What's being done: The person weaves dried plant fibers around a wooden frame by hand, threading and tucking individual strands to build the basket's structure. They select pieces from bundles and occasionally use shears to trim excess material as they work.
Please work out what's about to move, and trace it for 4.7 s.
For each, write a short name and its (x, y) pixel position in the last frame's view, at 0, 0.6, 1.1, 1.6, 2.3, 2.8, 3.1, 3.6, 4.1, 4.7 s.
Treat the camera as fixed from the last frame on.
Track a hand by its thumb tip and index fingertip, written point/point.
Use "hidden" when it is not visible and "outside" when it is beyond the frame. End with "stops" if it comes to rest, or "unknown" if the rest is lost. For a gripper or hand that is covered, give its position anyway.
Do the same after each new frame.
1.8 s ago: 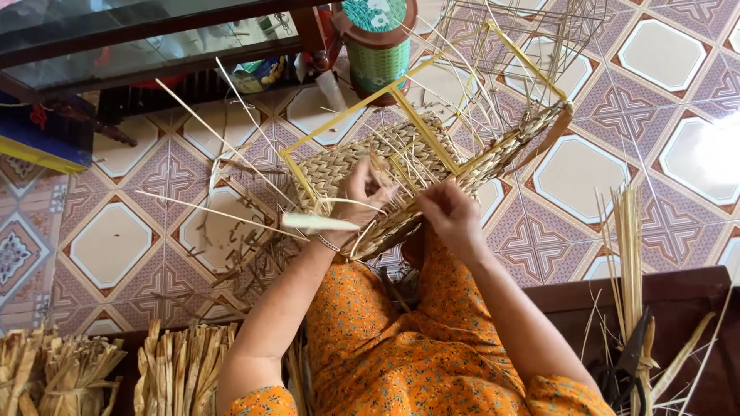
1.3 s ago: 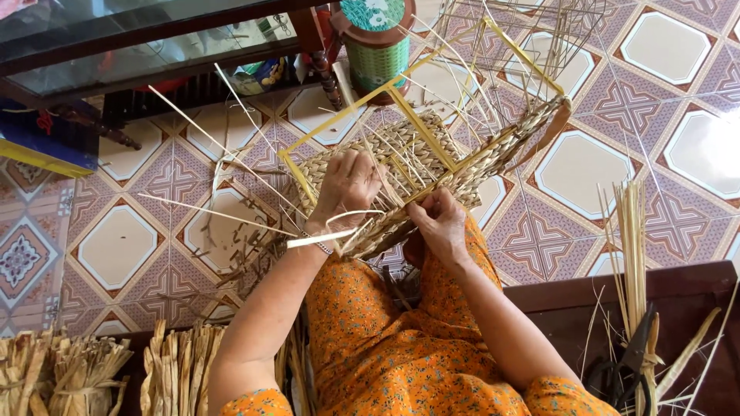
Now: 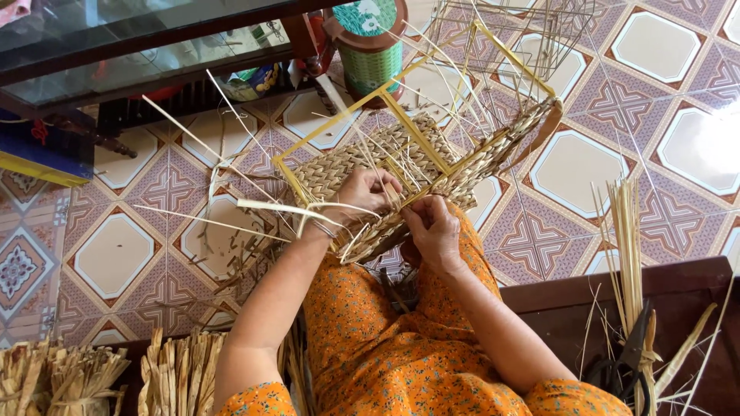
short dried fiber strand: (393, 199) (395, 200) (425, 209) (401, 186) (407, 195) (402, 191) (396, 197) (402, 195) (411, 196) (411, 200)
left hand: (396, 201)/(395, 192) (394, 199)/(396, 188) (397, 199)/(403, 190) (398, 204)/(402, 190) (400, 189)/(400, 181) (395, 180)/(404, 180) (392, 192)/(400, 184) (405, 188)/(405, 182) (409, 196)/(409, 192) (395, 199)/(408, 191)
right hand: (405, 211)/(417, 209) (403, 211)/(409, 209) (450, 217)/(456, 218) (427, 180)/(425, 184) (420, 204)/(429, 207) (419, 201)/(431, 207) (418, 201)/(429, 207) (420, 202)/(430, 207) (418, 203)/(427, 201) (427, 204)/(431, 208)

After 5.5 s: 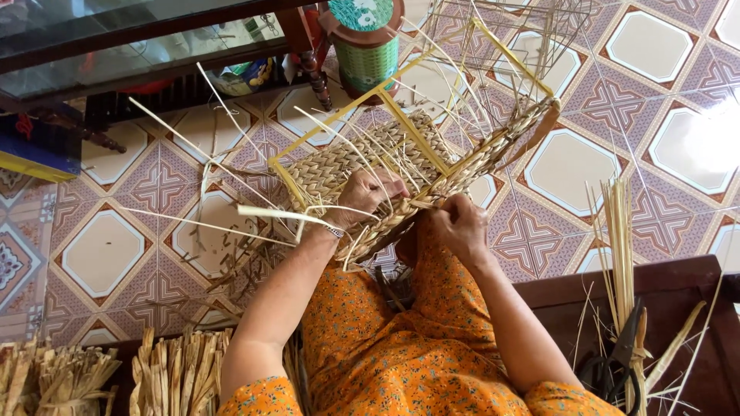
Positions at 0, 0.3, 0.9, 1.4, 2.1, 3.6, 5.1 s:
short dried fiber strand: (423, 205) (432, 212) (413, 186) (402, 197) (406, 198) (405, 184) (417, 195)
left hand: (401, 187)/(403, 197) (397, 185)/(398, 196) (403, 193)/(400, 190) (396, 195)/(400, 190) (401, 194)/(404, 187) (406, 202)/(407, 196) (415, 195)/(418, 191)
right hand: (446, 211)/(447, 213) (451, 216)/(448, 221) (425, 190)/(423, 187) (414, 201)/(427, 204) (414, 202)/(425, 205) (423, 203)/(424, 205) (431, 200)/(438, 203)

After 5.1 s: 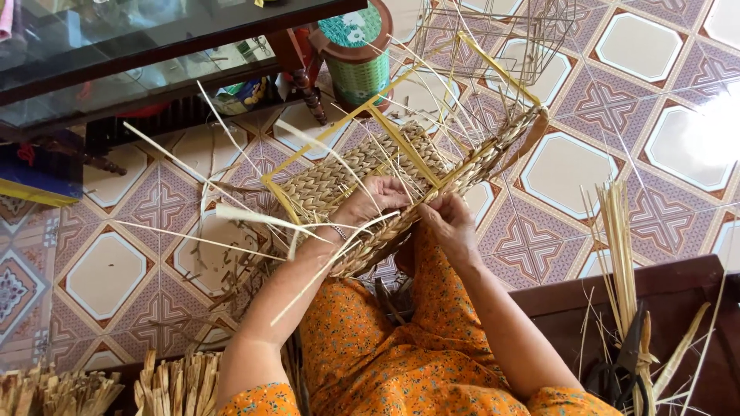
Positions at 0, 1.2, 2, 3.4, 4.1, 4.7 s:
left hand: (409, 202)/(412, 198) (409, 208)/(416, 203) (409, 199)/(403, 200) (401, 158)/(393, 137) (310, 274)/(296, 259) (281, 257)/(283, 243)
right hand: (423, 207)/(431, 209) (423, 208)/(432, 205) (411, 213)/(416, 210) (529, 133)/(553, 115) (526, 111)/(536, 94) (513, 126)/(522, 126)

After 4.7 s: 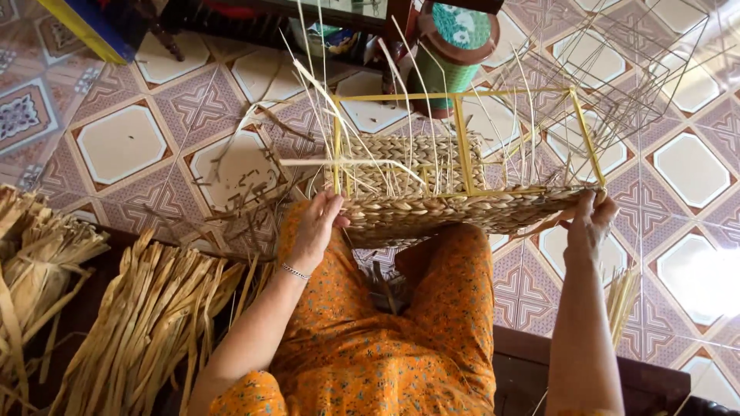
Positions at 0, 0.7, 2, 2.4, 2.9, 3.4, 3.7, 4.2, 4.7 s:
partly woven basket with yellow frame: (453, 173) (421, 181) (435, 161) stops
black shears: (596, 403) (596, 403) (596, 403) (596, 403) (596, 403) (596, 403) (596, 403) (596, 403) (592, 321)
long dried fiber strand: hidden hidden hidden hidden (227, 272) (385, 265) (452, 257) (434, 236) (466, 246)
left hand: (334, 198)/(336, 186) (323, 215)/(329, 217) (217, 282)/(210, 290) (191, 272)/(195, 268) (221, 265)/(220, 271) (361, 278)/(361, 275) (379, 278)/(391, 277) (392, 251)/(404, 254) (445, 241)/(450, 245)
right hand: (589, 191)/(595, 196) (594, 224)/(594, 227) (474, 219)/(488, 196) (457, 227)/(458, 221) (414, 253)/(413, 250) (412, 250)/(401, 250) (555, 226)/(541, 224) (566, 264)/(567, 265) (550, 347)/(569, 341)

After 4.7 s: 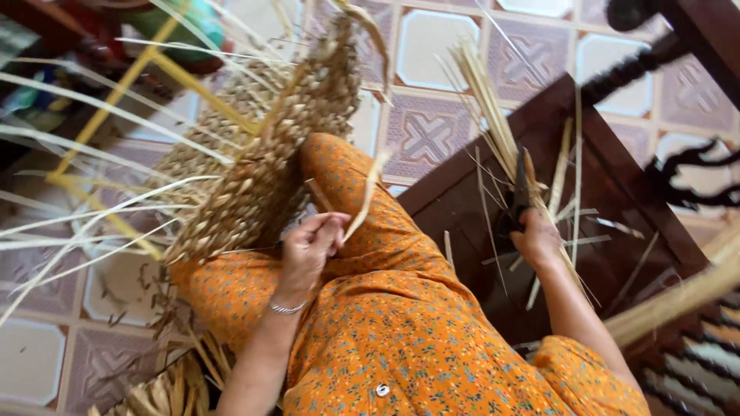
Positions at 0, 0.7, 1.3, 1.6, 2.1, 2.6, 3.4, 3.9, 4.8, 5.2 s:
partly woven basket with yellow frame: (243, 133) (243, 133) (243, 133) (243, 133) (243, 133) (333, 125) (335, 130) (331, 132) (329, 133) (326, 130)
black shears: (521, 199) (464, 284) (476, 251) (509, 273) (502, 274) (486, 276) stops
long dried fiber strand: (360, 214) (407, 238) (403, 243) (398, 237) (405, 229) (420, 219) (413, 225) (411, 225) (413, 223) (420, 217)
left hand: (335, 223)/(346, 221) (385, 225)/(391, 225) (388, 234)/(389, 234) (361, 228)/(362, 223) (381, 216)/(379, 207) (302, 156)/(301, 161) (314, 172)/(321, 168) (316, 171)/(321, 165) (305, 155)/(304, 165) (314, 171)/(314, 167)
right hand: (512, 234)/(524, 220) (477, 328)/(463, 265) (474, 283)/(487, 253) (504, 293)/(526, 275) (450, 232)/(448, 217) (350, 178)/(348, 178) (331, 175)/(344, 185) (328, 174)/(339, 186) (335, 186)/(339, 183) (348, 181)/(353, 175)

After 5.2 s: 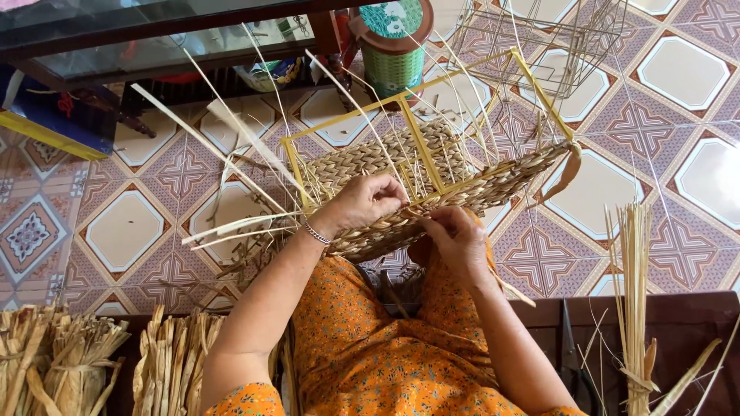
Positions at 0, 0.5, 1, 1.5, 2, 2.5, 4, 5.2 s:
long dried fiber strand: (491, 273) (446, 231) (506, 223) (415, 240) (434, 229) (416, 193) (428, 208) (440, 264)
left hand: (399, 206)/(400, 202) (407, 206)/(404, 188) (406, 200)/(400, 191) (412, 203)/(411, 183) (407, 204)/(402, 200) (394, 176)/(394, 177) (413, 198)/(411, 176) (407, 202)/(400, 200)
right hand: (427, 222)/(432, 217) (462, 238)/(455, 230) (566, 230)/(533, 227) (418, 207)/(418, 229) (426, 212)/(425, 200) (420, 218)/(416, 208) (417, 214)/(425, 212) (477, 340)/(481, 347)

